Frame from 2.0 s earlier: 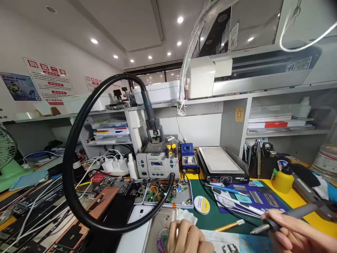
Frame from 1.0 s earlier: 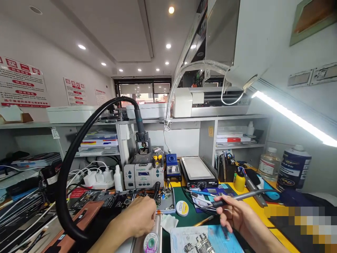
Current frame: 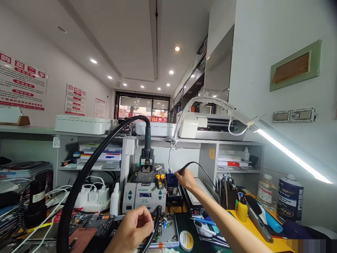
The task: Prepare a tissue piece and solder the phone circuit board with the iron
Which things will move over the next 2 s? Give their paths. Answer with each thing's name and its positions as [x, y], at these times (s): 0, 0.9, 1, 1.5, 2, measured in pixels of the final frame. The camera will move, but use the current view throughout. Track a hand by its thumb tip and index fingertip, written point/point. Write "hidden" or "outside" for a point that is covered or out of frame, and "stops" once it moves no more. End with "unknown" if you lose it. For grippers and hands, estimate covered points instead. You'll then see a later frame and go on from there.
soldering iron with dark grey handle: [180, 172] [175, 174] [175, 174] [174, 180] [174, 180]
tiny tissue piece: hidden hidden hidden [166, 232] outside
left hand: [157, 220]/[151, 229] [162, 222]/[157, 232] [163, 223]/[157, 232] [167, 225]/[163, 242] outside

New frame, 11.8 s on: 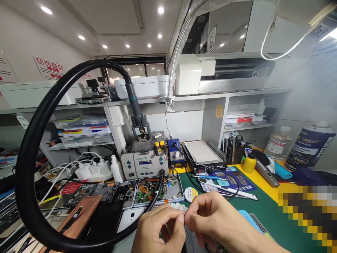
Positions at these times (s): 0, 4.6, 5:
right hand: [185, 225]/[189, 232] [211, 180]/[232, 205] [194, 233]/[186, 220]

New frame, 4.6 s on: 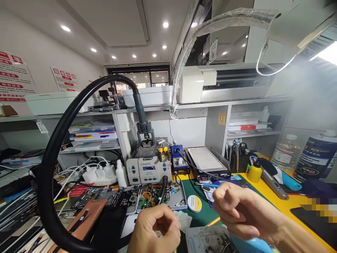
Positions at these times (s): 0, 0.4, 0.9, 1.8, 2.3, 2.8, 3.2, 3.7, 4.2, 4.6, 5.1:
tiny tissue piece: hidden hidden hidden [180, 227] [183, 230] [184, 226] [185, 227] [185, 227] [186, 227] [187, 228] [187, 224]
left hand: [178, 224]/[177, 237] [183, 235]/[183, 246] [176, 228]/[174, 239] [179, 227]/[183, 236] [184, 223]/[186, 244] [188, 221]/outside [188, 222]/outside [188, 218]/outside [188, 219]/outside [188, 226]/[191, 244] [189, 218]/[186, 243]
right hand: [213, 187]/[234, 214] [197, 241]/[189, 227] [210, 215]/[214, 223] [197, 218]/[197, 227] [194, 224]/[194, 233] [190, 238]/[181, 232] [190, 228]/[184, 227] [193, 223]/[187, 228] [190, 230]/[189, 231] [189, 228]/[187, 229] [191, 227]/[188, 226]

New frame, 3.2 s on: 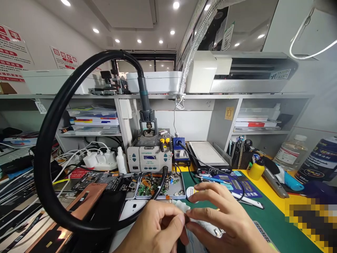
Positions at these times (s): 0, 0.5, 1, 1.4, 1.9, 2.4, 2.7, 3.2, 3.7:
left hand: [190, 213]/[188, 246] [189, 209]/[187, 243] [190, 210]/[188, 244] [189, 216]/[190, 233] [191, 209]/[186, 232] [191, 209]/[189, 229] [190, 207]/[186, 233] [193, 212]/[187, 239] [194, 211]/[187, 241]
right hand: [191, 218]/[185, 217] [194, 214]/[188, 218] [191, 220]/[190, 221] [190, 218]/[188, 219] [192, 217]/[189, 216] [194, 216]/[186, 217] [195, 214]/[188, 215] [198, 218]/[189, 223] [198, 216]/[190, 222]

